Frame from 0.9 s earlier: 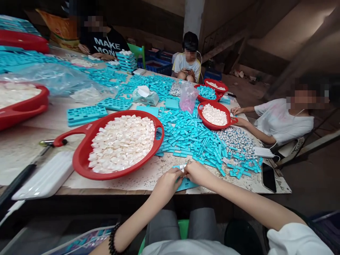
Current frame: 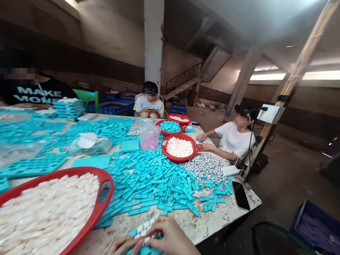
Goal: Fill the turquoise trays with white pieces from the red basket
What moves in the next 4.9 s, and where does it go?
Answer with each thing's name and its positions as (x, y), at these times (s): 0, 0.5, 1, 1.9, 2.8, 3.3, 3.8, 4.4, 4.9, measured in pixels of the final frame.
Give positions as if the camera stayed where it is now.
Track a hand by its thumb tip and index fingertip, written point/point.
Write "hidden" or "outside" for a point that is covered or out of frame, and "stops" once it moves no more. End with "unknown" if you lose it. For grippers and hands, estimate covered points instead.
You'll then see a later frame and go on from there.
turquoise keyboard tray with white keys: (143, 239) (141, 243) (139, 246) (150, 245) (148, 254) outside (145, 249) (142, 239) (139, 247)

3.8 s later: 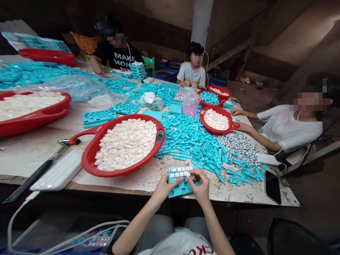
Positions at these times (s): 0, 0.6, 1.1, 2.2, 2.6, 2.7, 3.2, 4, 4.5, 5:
turquoise keyboard tray with white keys: (181, 181) (181, 175) (178, 179) stops
right hand: (189, 176)/(189, 175) (180, 179)/(182, 174) (183, 178)/(184, 174) (183, 179)/(180, 177) (184, 182)/(183, 171) (184, 182)/(183, 172) (185, 182)/(187, 167) stops

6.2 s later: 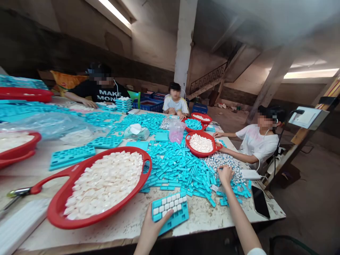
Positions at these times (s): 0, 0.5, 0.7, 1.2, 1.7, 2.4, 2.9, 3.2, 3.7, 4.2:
short turquoise keycap: hidden hidden hidden hidden hidden hidden hidden (186, 186) (182, 214) (188, 236)
left hand: (171, 206)/(162, 201) (172, 206)/(162, 202) (172, 207)/(164, 202) (173, 205)/(165, 200) (174, 204)/(166, 200) (174, 205)/(166, 200) (171, 205)/(160, 196) (167, 209)/(162, 198) (182, 210)/(182, 205) (194, 230)/(191, 226)
right hand: (219, 167)/(219, 168) (219, 166)/(220, 167) (215, 171)/(215, 171) (186, 208)/(184, 205) (185, 210)/(183, 208) (185, 209)/(184, 208) (186, 186)/(184, 182) (186, 182)/(184, 183) (183, 209)/(178, 207) (191, 250)/(186, 229)

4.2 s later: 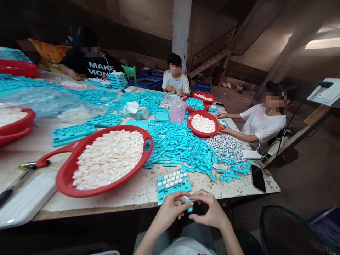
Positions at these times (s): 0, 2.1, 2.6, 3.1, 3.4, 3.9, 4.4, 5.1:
turquoise keyboard tray with white keys: (174, 186) (168, 181) (169, 176) (169, 179) (170, 181) (168, 191) (155, 197) (154, 201)
left hand: (194, 202)/(192, 198) (177, 192)/(187, 182) unknown
right hand: (191, 216)/(186, 200) (181, 186)/(179, 179) (180, 185)/(178, 178) (180, 186)/(180, 177) (182, 185)/(181, 178) (190, 205)/(179, 197) (159, 208)/(157, 199) (155, 201)/(153, 194)

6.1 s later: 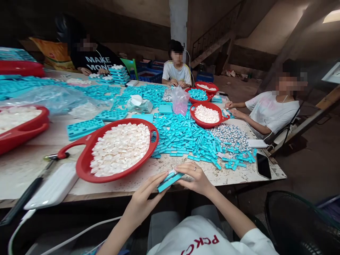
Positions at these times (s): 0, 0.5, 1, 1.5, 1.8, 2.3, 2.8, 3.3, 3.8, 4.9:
turquoise keyboard tray with white keys: (171, 180) (175, 182) (176, 176) (181, 173) stops
left hand: (165, 187)/(170, 174) (167, 191)/(173, 177) (190, 182)/(196, 174) (169, 179)/(174, 165) (164, 177)/(165, 163) (181, 173)/(181, 160) (162, 165)/(167, 160) (167, 171)/(171, 169) (178, 180)/(180, 177) (177, 179)/(179, 178)
right hand: (176, 183)/(174, 170) (177, 183)/(173, 175) (204, 163)/(200, 162) (229, 139)/(228, 136) (227, 140)/(227, 138) (227, 140)/(226, 138) (222, 138)/(222, 138) (177, 179)/(175, 178) (200, 166)/(200, 165) (205, 167)/(202, 167)

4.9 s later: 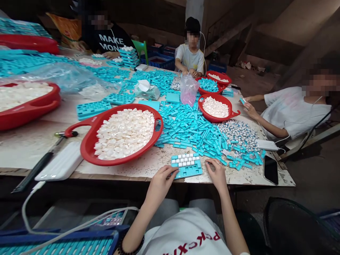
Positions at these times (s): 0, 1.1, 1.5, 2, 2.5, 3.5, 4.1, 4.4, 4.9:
long turquoise spacebar piece: hidden hidden (186, 134) (190, 155) (178, 168) (179, 171) stops
left hand: (178, 172)/(180, 171) (177, 158)/(179, 157) (186, 135)/(187, 135) (190, 153)/(190, 155) (171, 174)/(175, 168) (174, 182)/(177, 170) (172, 183)/(173, 168) (179, 174)/(184, 166) (174, 163)/(178, 158)
right hand: (207, 163)/(204, 163) (206, 163)/(205, 161) (206, 162)/(205, 157) (194, 162)/(193, 155) (179, 170)/(178, 168) (185, 174)/(175, 169) (202, 164)/(202, 157) (207, 163)/(207, 161) (195, 165)/(191, 166)

